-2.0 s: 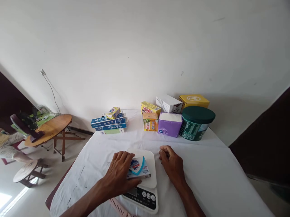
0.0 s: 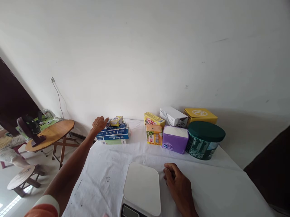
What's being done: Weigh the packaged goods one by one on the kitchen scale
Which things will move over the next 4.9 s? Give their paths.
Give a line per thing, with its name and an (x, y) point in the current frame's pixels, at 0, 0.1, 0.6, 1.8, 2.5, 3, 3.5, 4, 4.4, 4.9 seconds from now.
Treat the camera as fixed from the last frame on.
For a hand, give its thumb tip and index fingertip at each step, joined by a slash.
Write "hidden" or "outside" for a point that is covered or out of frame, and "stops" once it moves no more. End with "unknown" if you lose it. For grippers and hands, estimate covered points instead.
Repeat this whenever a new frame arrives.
orange wrapped pack: (154, 135) (154, 135) (154, 135) (138, 175) (137, 181) (102, 151) (100, 147) stops
purple tissue pack: (175, 139) (175, 139) (175, 139) (175, 139) (175, 139) (175, 139) (175, 139) (175, 139) (178, 139) (157, 143)
left hand: (108, 118)/(105, 121) (108, 118)/(105, 120) (150, 130)/(149, 118) (136, 184)/(135, 163) (136, 197)/(133, 164) (102, 154)/(98, 144) (100, 149)/(97, 139) (160, 146)/(156, 127) (175, 144)/(172, 127) (155, 147)/(147, 133)

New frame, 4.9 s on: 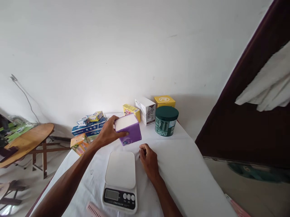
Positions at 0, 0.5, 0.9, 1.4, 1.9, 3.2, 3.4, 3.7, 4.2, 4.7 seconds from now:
purple tissue pack: (129, 130) (112, 165) (100, 150) (97, 140) (92, 139) stops
yellow snack box with red logo: (132, 112) (132, 112) (132, 112) (132, 112) (132, 112) (115, 161) (114, 162) (114, 162) (73, 161) (77, 157)
left hand: (127, 133)/(121, 123) (113, 178)/(107, 149) (100, 155)/(97, 138) (98, 139)/(92, 134) (121, 124)/(121, 112) (120, 164)/(120, 152) (117, 169)/(119, 149) (108, 166)/(108, 154) (68, 165)/(69, 157) (69, 161)/(70, 151)

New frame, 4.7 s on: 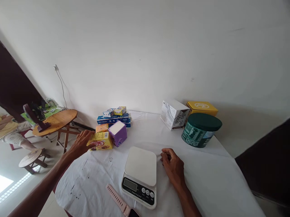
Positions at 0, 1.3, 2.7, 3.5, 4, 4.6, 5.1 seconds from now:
yellow snack box with red logo: (100, 142) (94, 136) stops
white cardboard box: (175, 115) (176, 112) (140, 151) (118, 145) (99, 152) (95, 149) (95, 149)
left hand: (94, 143)/(95, 135) (184, 117)/(166, 95) (145, 169)/(125, 124) (114, 152)/(119, 131) (97, 157)/(99, 141) (114, 175)/(116, 156) (126, 172)/(124, 159)

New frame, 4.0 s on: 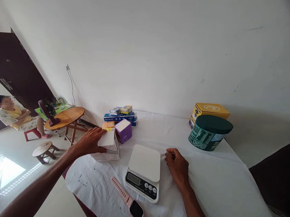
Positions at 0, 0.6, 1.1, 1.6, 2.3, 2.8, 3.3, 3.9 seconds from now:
dark green oval tub: (209, 133) (209, 133) (209, 133) (209, 133) (209, 133) (203, 134) (161, 148) (162, 147)
left hand: (105, 150)/(107, 135) (120, 166)/(123, 150) (131, 166)/(130, 155) (131, 171)/(129, 154) (126, 208)/(126, 190) (130, 192)/(131, 158) (142, 197)/(142, 156) (146, 194)/(142, 156)
right hand: (167, 153)/(166, 151) (167, 152)/(166, 151) (167, 153)/(166, 151) (169, 149)/(168, 149) (190, 127)/(225, 131) (180, 132)/(212, 132) (144, 149)/(161, 143) (142, 144)/(169, 133)

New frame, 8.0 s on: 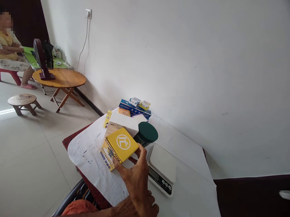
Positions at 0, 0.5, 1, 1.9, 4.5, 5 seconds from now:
dark green oval tub: (146, 134) (146, 134) (146, 134) (169, 143) (169, 119) (169, 119)
yellow carton with round white logo: (119, 148) (118, 145) (120, 142) (120, 142) (120, 142) (117, 148)
right hand: (115, 157)/(135, 144) (114, 158)/(134, 137) (148, 149)/(166, 140) (162, 144)/(184, 140) (132, 156)/(149, 133) (114, 165)/(131, 144)

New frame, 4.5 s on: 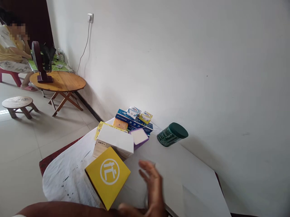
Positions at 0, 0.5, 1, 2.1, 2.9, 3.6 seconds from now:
yellow carton with round white logo: (107, 177) (99, 188) (220, 206) (195, 183) (193, 145) (192, 148)
right hand: (122, 195)/(146, 161) (94, 213)/(121, 177) (191, 203)/(240, 207) (184, 196)/(203, 190) (180, 144)/(199, 151) (120, 156)/(133, 131)

